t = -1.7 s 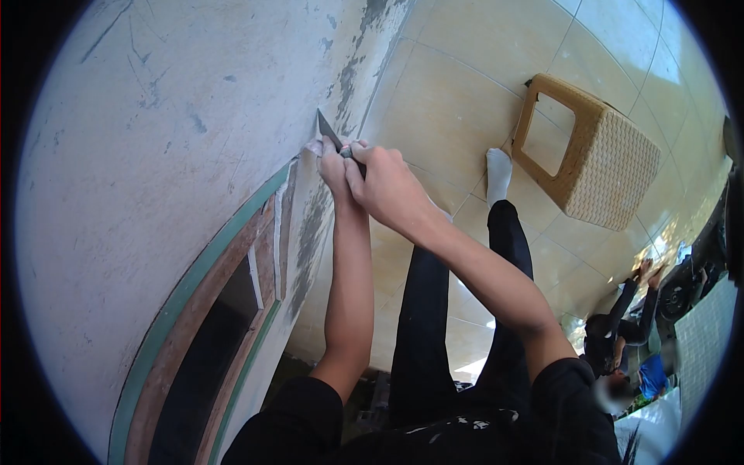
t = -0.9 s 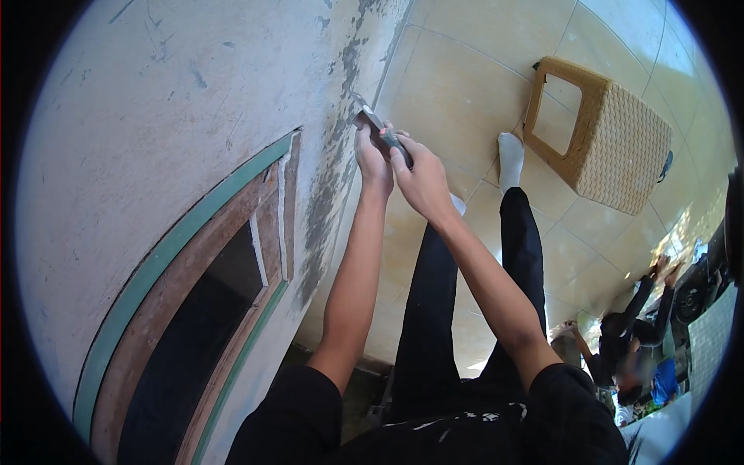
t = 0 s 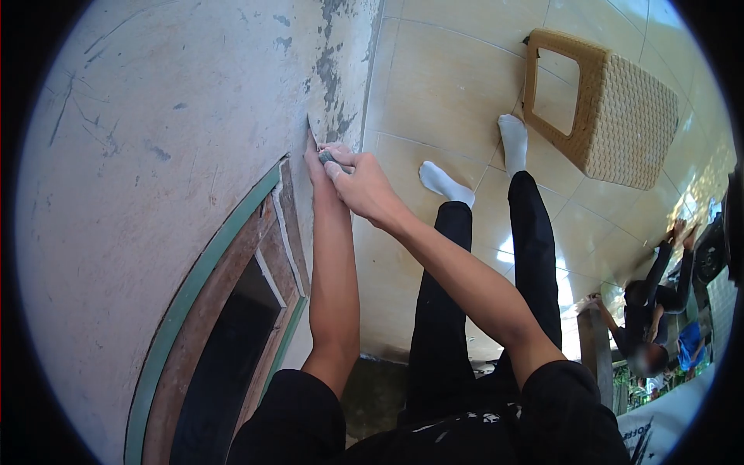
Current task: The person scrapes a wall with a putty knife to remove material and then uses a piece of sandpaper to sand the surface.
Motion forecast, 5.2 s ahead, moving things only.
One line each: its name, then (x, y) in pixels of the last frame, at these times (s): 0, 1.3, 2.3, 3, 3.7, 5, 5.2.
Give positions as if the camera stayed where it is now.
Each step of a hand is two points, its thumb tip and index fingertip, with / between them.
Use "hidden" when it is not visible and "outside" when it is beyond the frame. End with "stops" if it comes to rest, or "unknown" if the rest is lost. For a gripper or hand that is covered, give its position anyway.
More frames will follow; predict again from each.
putty knife with dark handle: (321, 151) (355, 140) (313, 160) (325, 154) (336, 132) (324, 147) (339, 103)
left hand: (311, 134)/(321, 148) (364, 182)/(368, 170) (304, 133)/(302, 142) (311, 140)/(312, 135) (321, 118)/(327, 123) (311, 136)/(308, 144) (330, 97)/(334, 101)
right hand: (334, 165)/(327, 159) (359, 169)/(367, 148) (326, 180)/(330, 174) (337, 171)/(340, 163) (346, 152)/(349, 145) (344, 175)/(347, 170) (350, 128)/(351, 119)

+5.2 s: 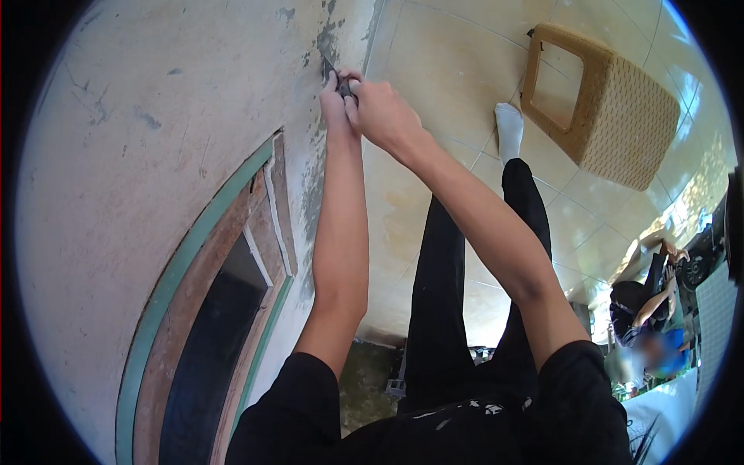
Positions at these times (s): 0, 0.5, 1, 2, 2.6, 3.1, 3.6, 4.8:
putty knife with dark handle: (338, 79) (355, 178) (329, 194) (312, 162) (319, 187) (315, 159) (328, 149) (325, 172)
left hand: (328, 72)/(332, 77) (353, 172)/(360, 152) (311, 181)/(331, 186) (309, 147)/(311, 158) (317, 170)/(318, 182) (312, 141)/(316, 154) (326, 137)/(329, 146) (323, 158)/(326, 140)
right hand: (349, 104)/(350, 95) (362, 214)/(367, 189) (340, 212)/(337, 198) (321, 193)/(321, 189) (330, 210)/(331, 207) (326, 185)/(327, 182) (338, 171)/(340, 173) (341, 206)/(336, 180)

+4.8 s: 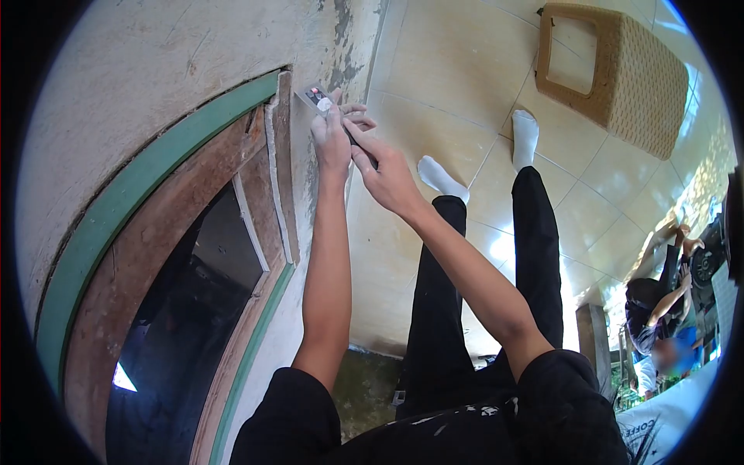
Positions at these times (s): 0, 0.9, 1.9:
putty knife with dark handle: (336, 119) (329, 106) (340, 135)
left hand: (335, 104)/(338, 90) (326, 83)/(341, 85) (340, 120)/(342, 122)
right hand: (354, 155)/(349, 124) (350, 141)/(344, 115) (356, 137)/(351, 152)

